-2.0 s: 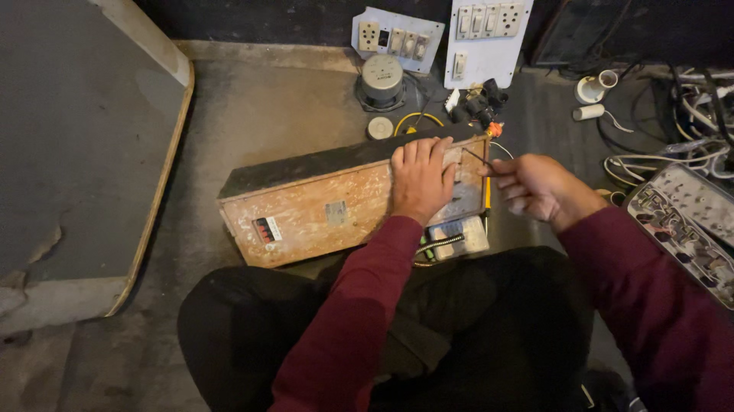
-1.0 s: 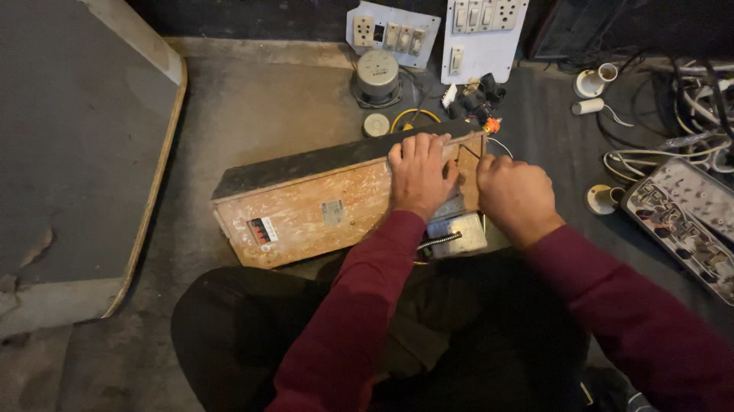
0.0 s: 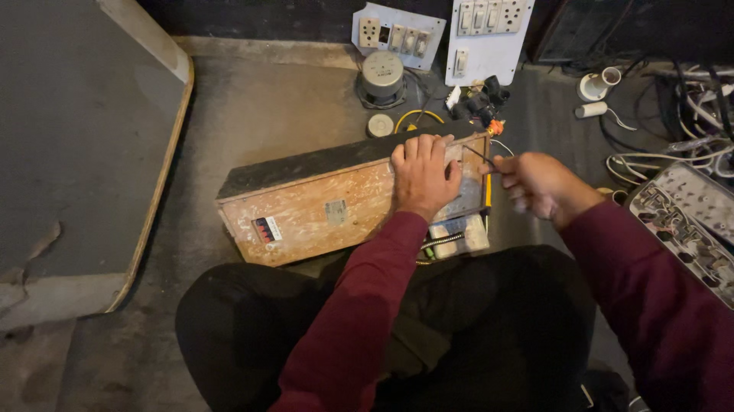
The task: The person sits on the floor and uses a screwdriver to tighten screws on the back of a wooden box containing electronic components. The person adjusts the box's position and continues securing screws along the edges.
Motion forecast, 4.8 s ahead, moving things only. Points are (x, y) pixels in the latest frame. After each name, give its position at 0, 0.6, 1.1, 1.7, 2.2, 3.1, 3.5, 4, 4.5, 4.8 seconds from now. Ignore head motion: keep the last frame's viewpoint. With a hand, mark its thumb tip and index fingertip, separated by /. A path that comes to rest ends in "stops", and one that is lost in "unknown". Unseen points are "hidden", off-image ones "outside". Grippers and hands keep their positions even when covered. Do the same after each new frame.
right hand: (495, 158)/(485, 175) (495, 171)/(500, 170) (493, 161)/(484, 174) (489, 172)/(501, 170) (496, 173)/(499, 171) (497, 179)/(497, 157) (498, 166)/(483, 172) (494, 183)/(500, 170) (494, 175)/(477, 171) (500, 170)/(487, 171)

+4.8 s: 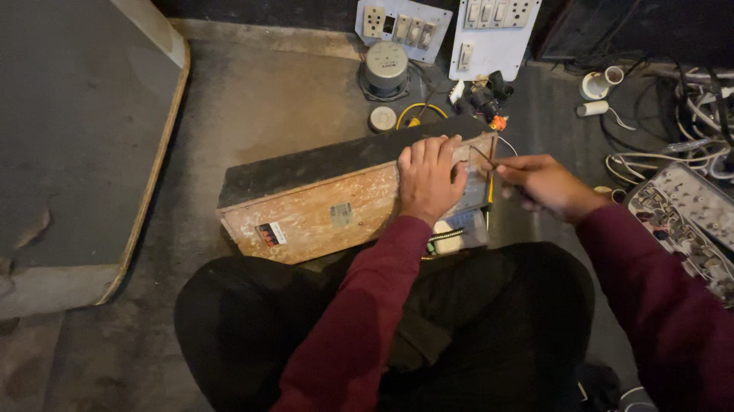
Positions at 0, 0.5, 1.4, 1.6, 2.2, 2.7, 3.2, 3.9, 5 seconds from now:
green-handled screwdriver: (494, 165) (493, 160) (491, 162) (490, 160) (492, 165) (490, 165) (483, 192) (507, 173) (506, 173)
left hand: (459, 166)/(454, 136) (459, 164)/(453, 133) (459, 165)/(454, 135) (458, 166)/(453, 135) (462, 167)/(458, 139) (462, 171)/(457, 139) (455, 181)/(473, 147) (452, 165)/(449, 139) (457, 167)/(453, 136)
right hand: (502, 170)/(489, 170) (500, 174)/(506, 164) (485, 166)/(491, 170) (492, 170)/(502, 163) (487, 157)/(482, 166) (489, 170)/(492, 159) (469, 173)/(461, 171) (509, 176)/(504, 187) (516, 174)/(515, 186)

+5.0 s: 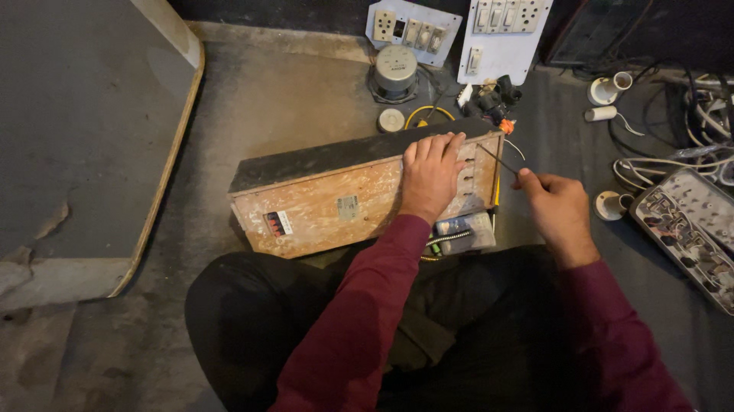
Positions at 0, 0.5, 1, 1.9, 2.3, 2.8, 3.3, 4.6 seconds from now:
right hand: (524, 173)/(522, 185) (519, 168)/(521, 181) (507, 171)/(527, 178) (516, 166)/(519, 170) (507, 172)/(517, 173) (514, 181)/(520, 173) (513, 166)/(505, 172) (518, 151)/(503, 168)

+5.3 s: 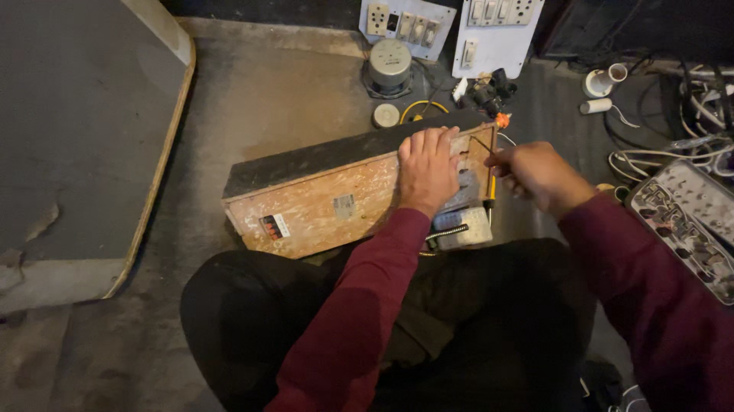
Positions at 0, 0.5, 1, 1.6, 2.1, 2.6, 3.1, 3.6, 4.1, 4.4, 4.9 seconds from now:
green-handled screwdriver: (498, 158) (490, 159) (496, 159) (507, 170) (508, 160) (504, 162) (507, 165) (504, 158) stops
left hand: (459, 160)/(454, 127) (458, 163)/(453, 130) (471, 154)/(481, 141) (460, 151)/(474, 134) (462, 152)/(471, 122) (471, 153)/(472, 125) (468, 150)/(469, 125) (465, 147)/(467, 127) (467, 148)/(467, 125) (466, 146)/(466, 121) (464, 145)/(461, 128)
right hand: (490, 157)/(495, 173) (497, 172)/(505, 158) (490, 167)/(494, 167) (518, 160)/(513, 184) (507, 164)/(518, 173) (510, 177)/(507, 160) (509, 162)/(515, 173) (507, 167)/(503, 151) (513, 152)/(525, 142) (504, 158)/(512, 171) (503, 158)/(504, 154)

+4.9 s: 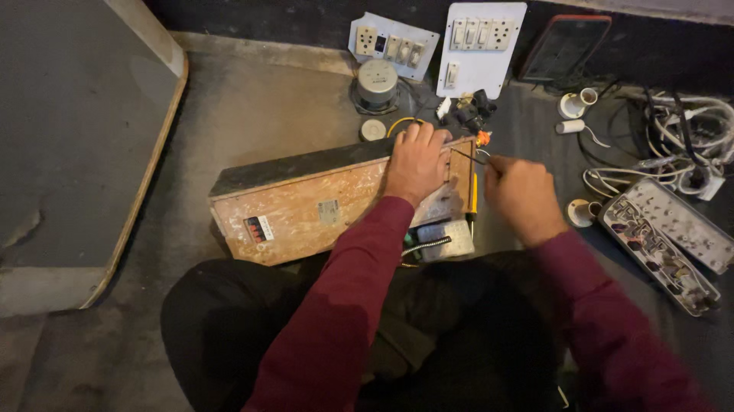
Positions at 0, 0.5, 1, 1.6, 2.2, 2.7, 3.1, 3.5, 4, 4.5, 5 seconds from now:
right hand: (486, 167)/(487, 163) (483, 179)/(485, 173) (496, 162)/(492, 154) (485, 171)/(498, 170) (491, 159)/(497, 164) (486, 162)/(497, 173) (488, 171)/(499, 186) (475, 161)/(493, 149) (487, 164)/(497, 173) (482, 155)/(496, 148) (510, 139)/(515, 132)

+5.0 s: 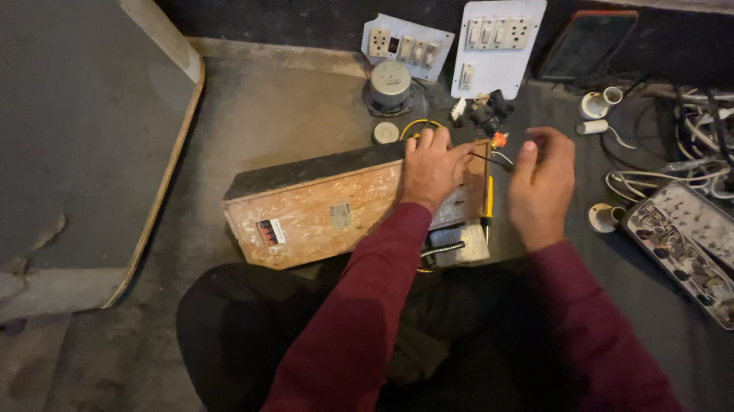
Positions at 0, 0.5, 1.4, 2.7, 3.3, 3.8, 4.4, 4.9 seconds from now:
green-handled screwdriver: (506, 167) (505, 165) (498, 163) (505, 156) (502, 152) (503, 151) (503, 150) (505, 161)
left hand: (471, 158)/(470, 146) (454, 154)/(464, 141) (461, 152)/(457, 136) (461, 151)/(456, 136) (461, 153)/(456, 139) (462, 152)/(455, 139) (461, 152)/(456, 140) (453, 154)/(455, 137)
right hand: (530, 145)/(535, 138) (506, 166)/(523, 161) (505, 164)/(517, 164) (515, 157)/(528, 160) (524, 136)/(525, 138) (535, 136)/(549, 119) (511, 141)/(517, 121) (505, 159)/(501, 148)

